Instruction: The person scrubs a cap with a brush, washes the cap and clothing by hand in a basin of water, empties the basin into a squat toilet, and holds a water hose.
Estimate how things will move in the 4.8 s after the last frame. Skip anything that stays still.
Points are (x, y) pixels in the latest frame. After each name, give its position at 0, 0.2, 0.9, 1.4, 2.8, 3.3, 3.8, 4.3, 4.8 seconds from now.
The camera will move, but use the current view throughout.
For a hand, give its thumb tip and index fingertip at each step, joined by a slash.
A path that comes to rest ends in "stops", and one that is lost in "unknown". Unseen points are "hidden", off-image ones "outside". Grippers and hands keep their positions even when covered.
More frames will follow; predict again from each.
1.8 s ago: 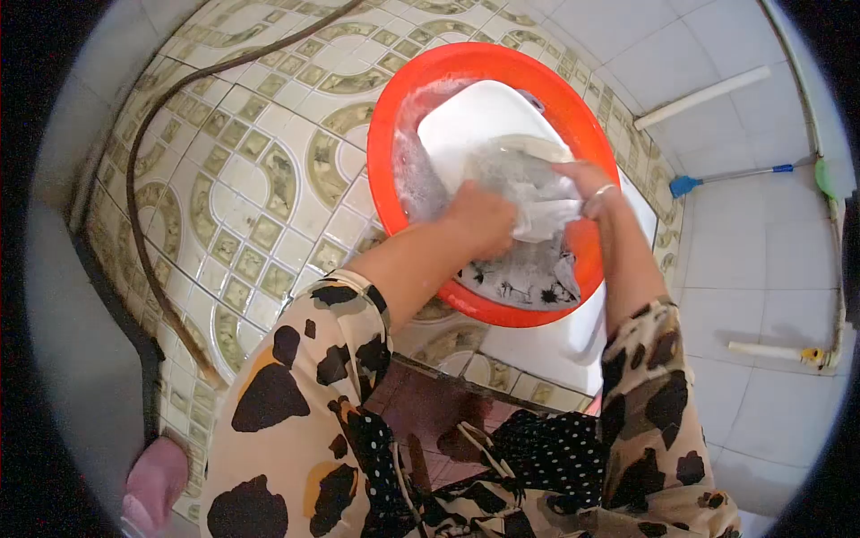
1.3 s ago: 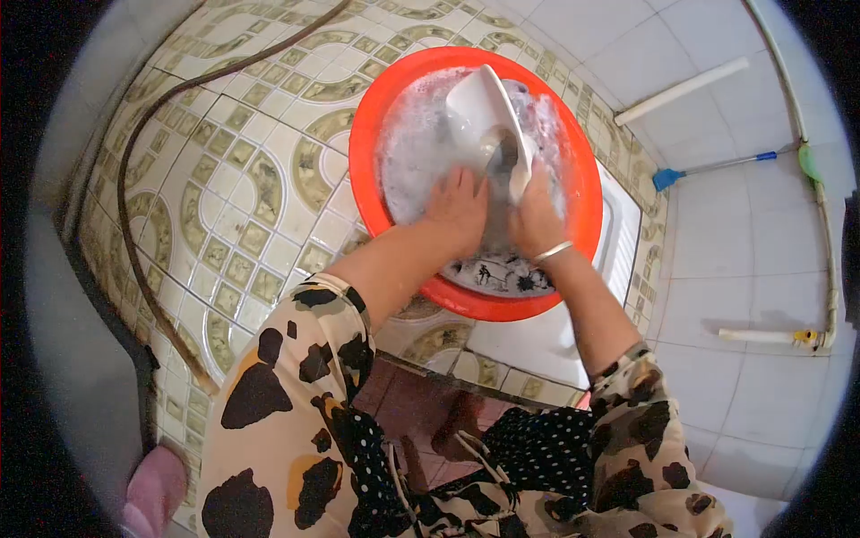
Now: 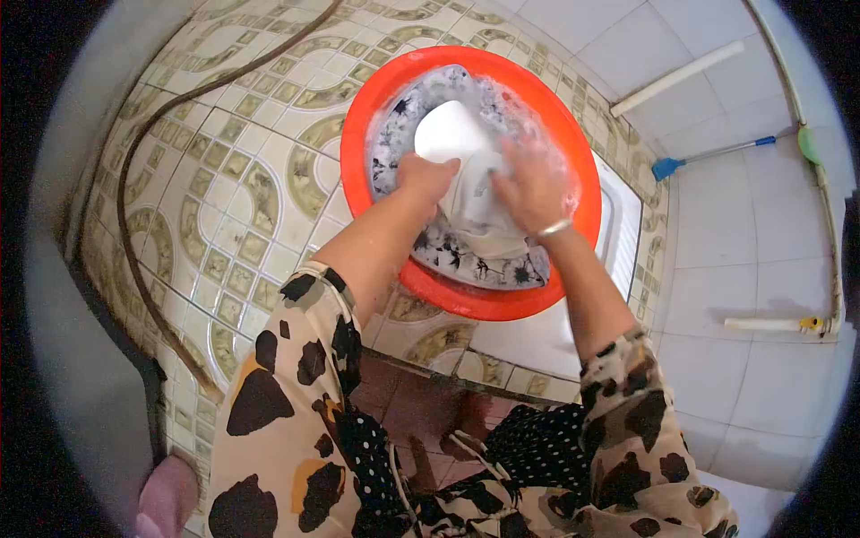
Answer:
white baseball cap: (468, 172) (463, 163) (530, 139) (525, 137) (516, 141) (492, 138) (487, 149) (490, 156) (516, 171)
left hand: (455, 163)/(442, 157) (457, 171)/(441, 170) (502, 98)/(527, 104) (489, 108)/(504, 104) (510, 185)/(525, 138) (426, 150)/(461, 117) (399, 154)/(446, 126) (420, 161)/(458, 131) (461, 182)/(498, 152)
right hand: (501, 177)/(511, 138) (477, 199)/(489, 158) (591, 179)/(554, 165) (590, 180)/(573, 159) (578, 172)/(549, 160) (562, 192)/(546, 172) (582, 195)/(558, 174) (565, 177)/(541, 164) (578, 167)/(544, 157)

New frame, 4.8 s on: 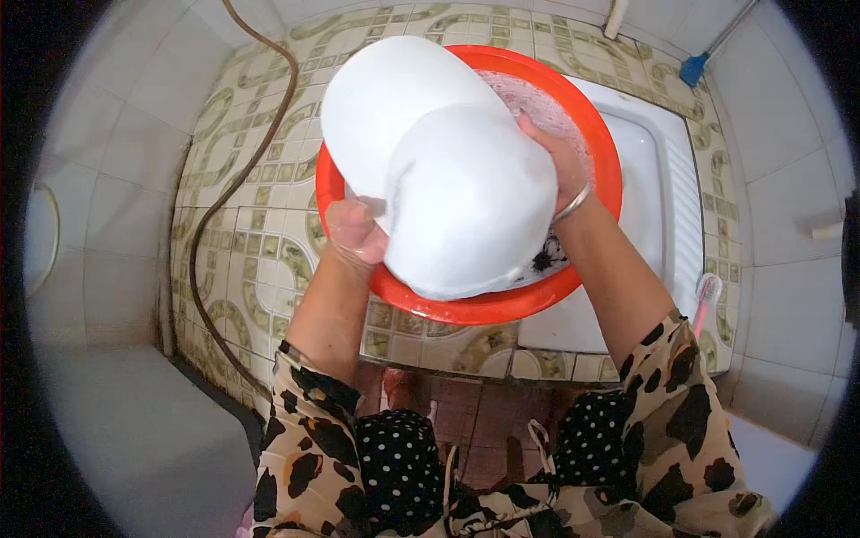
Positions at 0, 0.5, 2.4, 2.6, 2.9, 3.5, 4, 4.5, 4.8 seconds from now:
white baseball cap: (438, 167) (387, 123) (430, 115) (481, 143) (462, 145) (471, 156) (497, 162) (498, 167) (492, 162)
left hand: (367, 212)/(407, 160) (416, 185)/(418, 128) (435, 151)/(459, 139) (457, 150)/(492, 148) (426, 130)/(463, 125) (467, 188)/(464, 176) (421, 175)/(428, 155) (425, 187)/(437, 155) (416, 191)/(427, 151)
right hand: (519, 122)/(480, 131) (537, 114)/(515, 123) (439, 149)/(438, 140) (463, 161)/(471, 162) (474, 154)/(475, 132) (531, 149)/(526, 144) (567, 130)/(553, 138) (577, 102)/(556, 103) (584, 109)/(563, 110)

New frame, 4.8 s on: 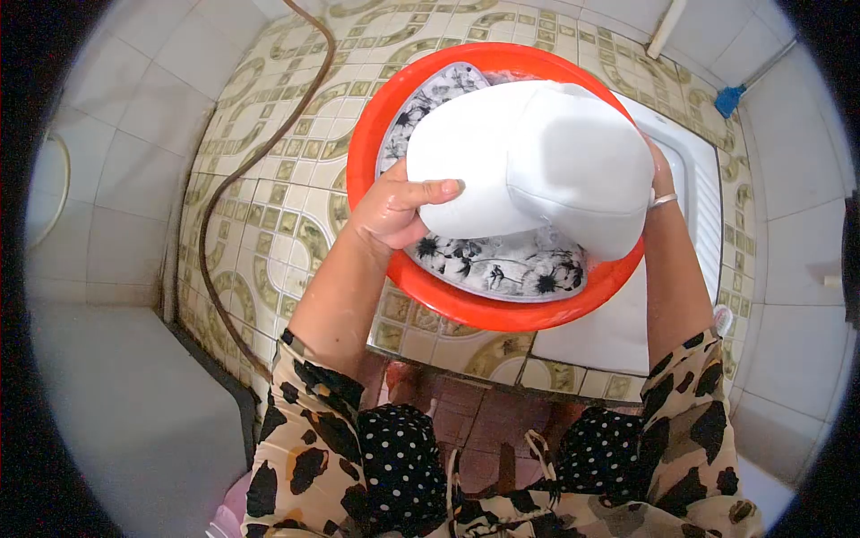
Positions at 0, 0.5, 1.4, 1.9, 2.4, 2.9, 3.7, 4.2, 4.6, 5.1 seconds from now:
white baseball cap: (533, 165) (513, 139) (513, 163) (474, 166) (462, 160) (465, 175) (475, 170) (482, 178) (486, 175) (501, 204)
pink scrub brush: (723, 323) (723, 323) (723, 323) (738, 351) (733, 303) (712, 226) (394, 229) (431, 215) (418, 265) (626, 384)
left hand: (460, 185)/(473, 145) (467, 182)/(470, 141) (469, 215)/(468, 178) (425, 200)/(429, 178) (420, 194)/(427, 173) (416, 206)/(432, 176) (436, 238)/(445, 185) (442, 239)/(451, 185) (441, 238)/(450, 188) (435, 311)/(440, 217)
right hand: (627, 125)/(606, 123) (612, 101)/(606, 73) (709, 313)/(720, 301) (707, 336)/(711, 331) (571, 170)/(578, 158) (728, 228)/(729, 222) (514, 223)/(480, 188) (521, 219)/(476, 176) (528, 237)/(484, 200) (601, 322)/(586, 243)

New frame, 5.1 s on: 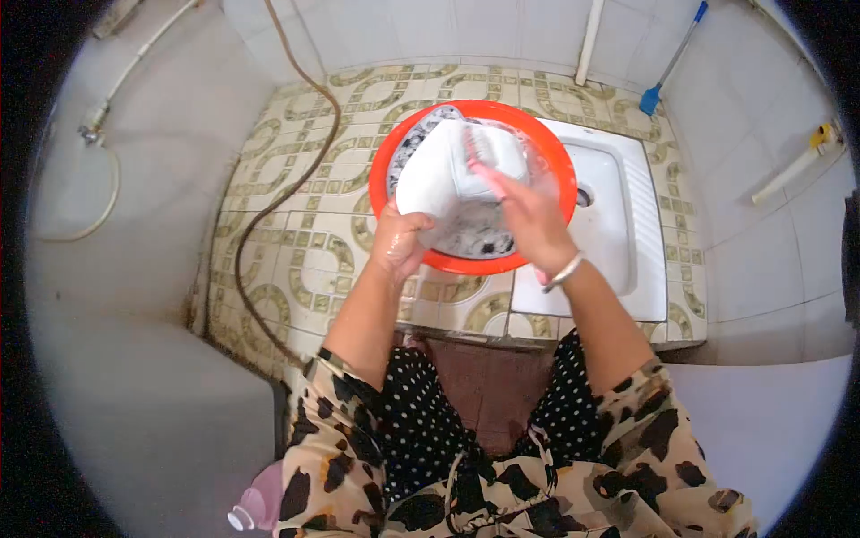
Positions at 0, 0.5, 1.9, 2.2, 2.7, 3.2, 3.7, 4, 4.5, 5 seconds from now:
white baseball cap: (457, 169) (416, 224) (437, 214) (431, 220) (425, 211) (409, 186) (398, 176) (386, 178) (384, 189) (363, 221)
pink scrub brush: (492, 180) (475, 236) (416, 250) (458, 200) (435, 223) (499, 189) (449, 218) (398, 279) (413, 260) (461, 202)
left hand: (433, 224)/(431, 182) (396, 290)/(385, 247) (414, 268)/(405, 221) (405, 263)/(402, 208) (388, 255)/(392, 203) (357, 244)/(368, 197) (321, 225)/(357, 194) (314, 225)/(347, 195) (313, 226)/(354, 195) (327, 214)/(355, 193)
right hand: (505, 199)/(485, 165) (503, 249)/(483, 210) (462, 260)/(436, 229) (496, 214)/(473, 182) (467, 261)/(439, 227) (524, 198)/(514, 162) (482, 236)/(466, 199) (444, 302)/(409, 274) (482, 250)/(451, 218) (486, 220)/(473, 190)

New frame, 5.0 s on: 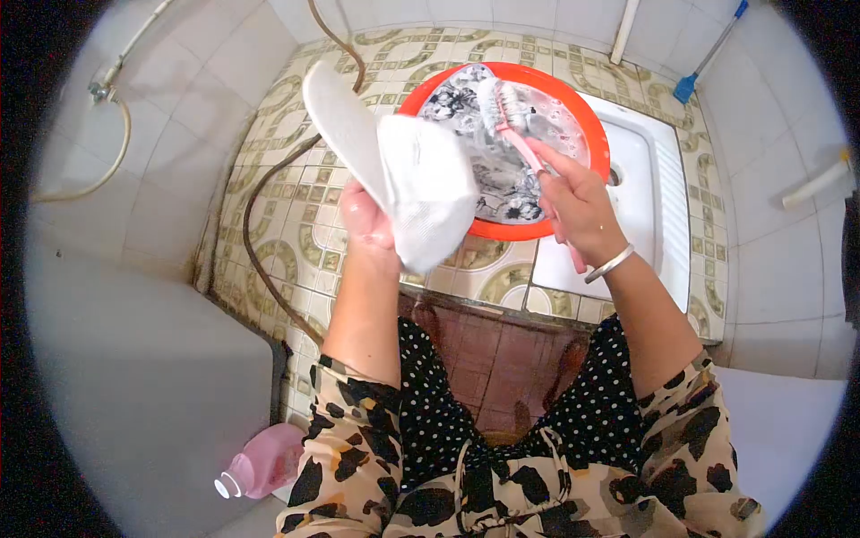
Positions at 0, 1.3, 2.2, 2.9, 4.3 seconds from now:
white baseball cap: (399, 168) (401, 207) (392, 211) (403, 205) (411, 204)
pink scrub brush: (525, 152) (481, 194) (476, 209) (557, 143) (500, 187)
left hand: (358, 157)/(391, 137) (392, 159)/(431, 139) (386, 165)/(423, 145) (387, 162)/(422, 144) (406, 163)/(439, 146)
right hand: (545, 177)/(531, 143) (520, 215)/(494, 175) (514, 231)/(485, 195) (576, 175)/(564, 143) (531, 215)/(509, 174)

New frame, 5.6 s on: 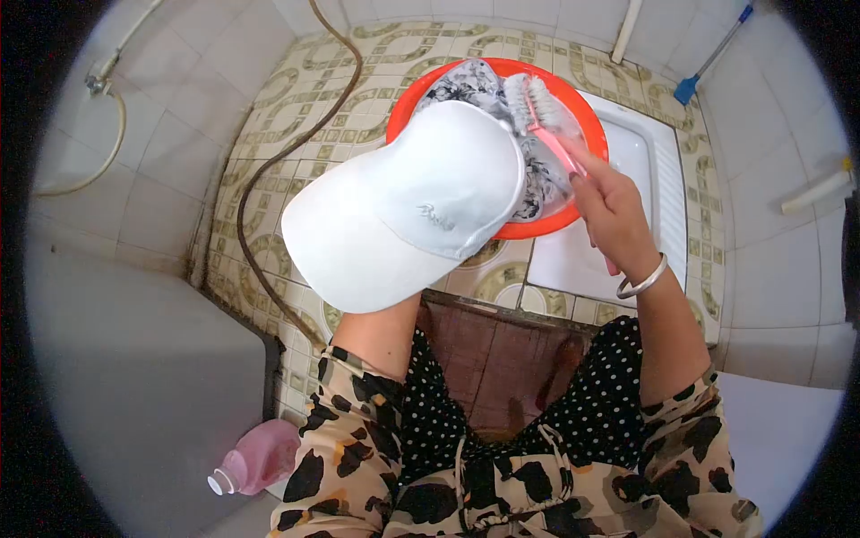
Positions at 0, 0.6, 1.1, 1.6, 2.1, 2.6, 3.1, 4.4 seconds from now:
white baseball cap: (407, 204) (442, 193) (417, 214) (419, 217) (431, 200) (420, 190) (404, 181) hidden
pink scrub brush: (556, 149) (518, 161) (554, 150) (551, 152) (490, 183) (602, 146) (555, 141) (612, 229)
left hand: (409, 154)/(441, 139) (404, 146)/(435, 130) (409, 154)/(439, 140) (407, 157)/(437, 143) (411, 159)/(440, 145) (441, 178)/(452, 162) (437, 184)/(424, 161) unknown
right hand: (581, 181)/(569, 146) (546, 206)/(525, 162) (586, 182)/(575, 146) (580, 191)/(566, 151) (540, 208)/(517, 167) (611, 166)/(603, 137) (547, 167)/(546, 164) (615, 270)/(613, 258)

